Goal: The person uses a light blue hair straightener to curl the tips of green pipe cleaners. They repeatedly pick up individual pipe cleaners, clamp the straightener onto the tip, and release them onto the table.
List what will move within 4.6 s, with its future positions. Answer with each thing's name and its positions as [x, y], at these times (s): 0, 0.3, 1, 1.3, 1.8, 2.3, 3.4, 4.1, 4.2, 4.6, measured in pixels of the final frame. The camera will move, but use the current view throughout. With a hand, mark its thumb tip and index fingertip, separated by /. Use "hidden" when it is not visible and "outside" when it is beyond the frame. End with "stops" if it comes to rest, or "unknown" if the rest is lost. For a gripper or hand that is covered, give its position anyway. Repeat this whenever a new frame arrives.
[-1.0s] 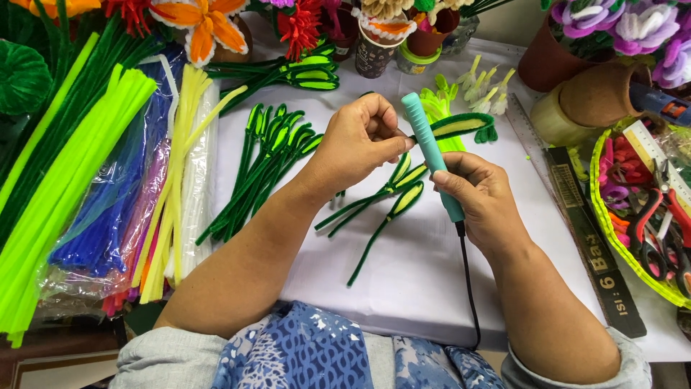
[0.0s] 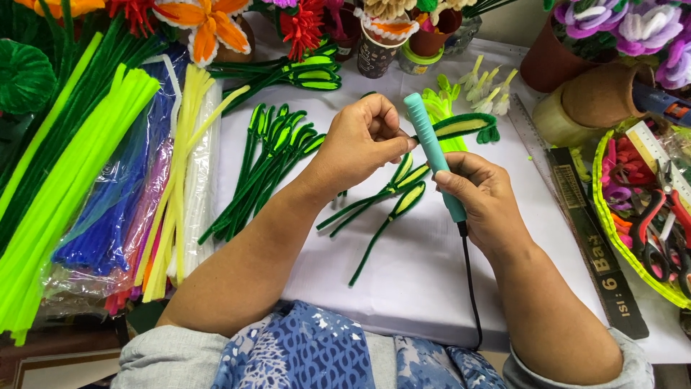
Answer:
green pipe cleaner leaf with yellow center: [447, 129] [447, 127] [446, 128] [445, 128] [447, 129] [446, 127] [446, 127] [443, 131] [441, 132] [435, 137]
left hand: [407, 148]/[399, 132] [408, 148]/[400, 134] [407, 147]/[398, 135] [407, 147]/[397, 132] [407, 145]/[399, 130] [407, 146]/[399, 131] [406, 146]/[399, 131] [388, 107]/[390, 101] [383, 95]/[388, 94] [387, 95]/[390, 97]

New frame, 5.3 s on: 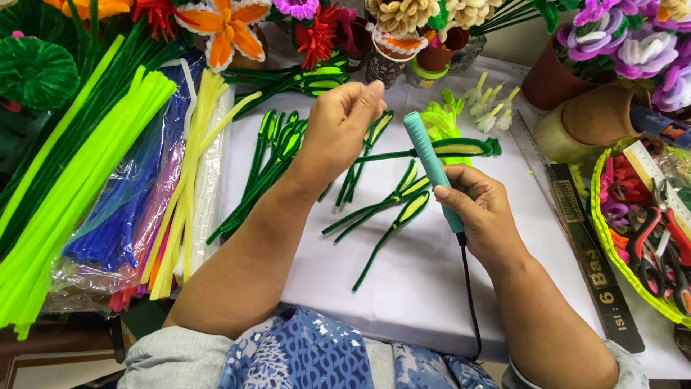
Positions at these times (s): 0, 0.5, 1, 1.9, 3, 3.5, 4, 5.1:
light blue hair straightener: [434, 172] [441, 169] [454, 161] [460, 156] [450, 162] [444, 153] stops
green pipe cleaner leaf with yellow center: [443, 147] [449, 141] [435, 132] [446, 122] [436, 123] [429, 117] [435, 122] [432, 126]
left hand: [381, 86]/[386, 113] [417, 150]/[417, 146] [404, 145]/[407, 145] [447, 153]/[424, 156] [466, 167]/[455, 159] [456, 158]/[445, 149] [455, 160]/[442, 147] [457, 166]/[443, 157]
right hand: [436, 191]/[430, 183] [442, 185]/[435, 178] [454, 179]/[446, 170] [459, 173]/[455, 165] [446, 184]/[441, 173] [466, 175]/[442, 166] [427, 194]/[423, 174] [453, 172]/[433, 194]

